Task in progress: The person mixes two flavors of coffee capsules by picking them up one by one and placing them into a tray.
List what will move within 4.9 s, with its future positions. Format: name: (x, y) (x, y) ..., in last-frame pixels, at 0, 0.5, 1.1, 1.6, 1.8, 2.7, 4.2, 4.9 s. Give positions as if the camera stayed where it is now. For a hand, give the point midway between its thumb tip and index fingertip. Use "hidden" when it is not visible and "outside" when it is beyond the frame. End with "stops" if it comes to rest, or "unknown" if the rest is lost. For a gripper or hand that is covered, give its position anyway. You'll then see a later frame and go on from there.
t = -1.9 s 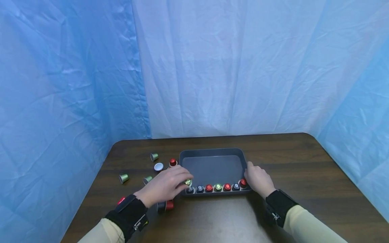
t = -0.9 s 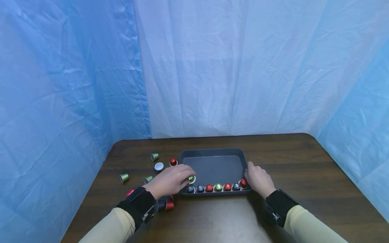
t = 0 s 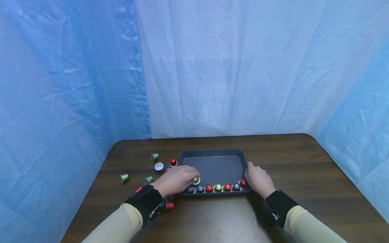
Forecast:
left hand: (196, 180) (195, 180) (194, 183) (194, 181) (195, 182) (195, 181) (179, 194) (171, 208)

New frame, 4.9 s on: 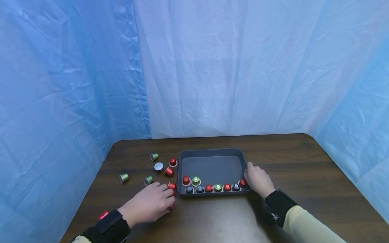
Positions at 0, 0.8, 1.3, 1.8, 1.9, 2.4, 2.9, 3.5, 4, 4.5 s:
red coffee capsule: (171, 207) (169, 209) (176, 200) (178, 194) (179, 192) (180, 187) (183, 182) (191, 179) (196, 179) (200, 178)
left hand: (171, 208) (170, 211) (177, 201) (179, 197) (180, 195) (181, 189) (183, 184) (192, 181) (197, 180) (200, 179)

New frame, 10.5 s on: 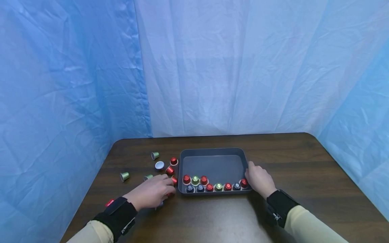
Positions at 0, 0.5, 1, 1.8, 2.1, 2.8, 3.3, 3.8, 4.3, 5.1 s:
red coffee capsule: (167, 195) (168, 194) (170, 186) (178, 182) (182, 181) (194, 179) (204, 177) (210, 178) (214, 179) (214, 182)
left hand: (171, 196) (171, 195) (171, 189) (179, 184) (184, 184) (195, 180) (204, 180) (211, 181) (212, 182) (212, 185)

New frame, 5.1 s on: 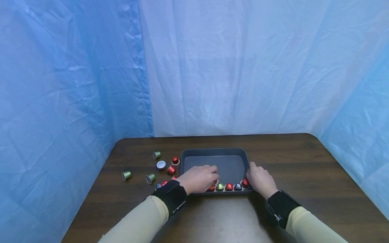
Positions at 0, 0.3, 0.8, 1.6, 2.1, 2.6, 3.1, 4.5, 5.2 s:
dark blue coffee capsule: (161, 203) (161, 203) (161, 203) (161, 203) (161, 203) hidden hidden (171, 187) (178, 180)
left hand: (213, 185) (214, 184) (207, 182) (189, 182) (176, 188) (171, 194) (168, 199) (172, 190) (179, 182)

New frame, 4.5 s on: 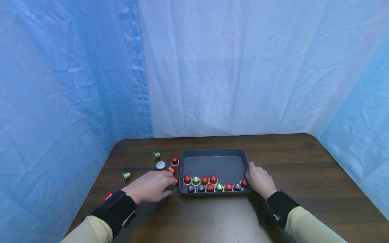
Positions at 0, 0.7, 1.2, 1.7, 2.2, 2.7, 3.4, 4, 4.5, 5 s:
dark blue coffee capsule: (171, 187) (177, 180) (187, 180) (198, 178) (206, 177) (210, 177) (217, 176) (223, 177) (225, 181) (223, 182)
left hand: (171, 191) (178, 183) (190, 180) (200, 179) (207, 180) (211, 180) (216, 179) (221, 178) (225, 182) (222, 183)

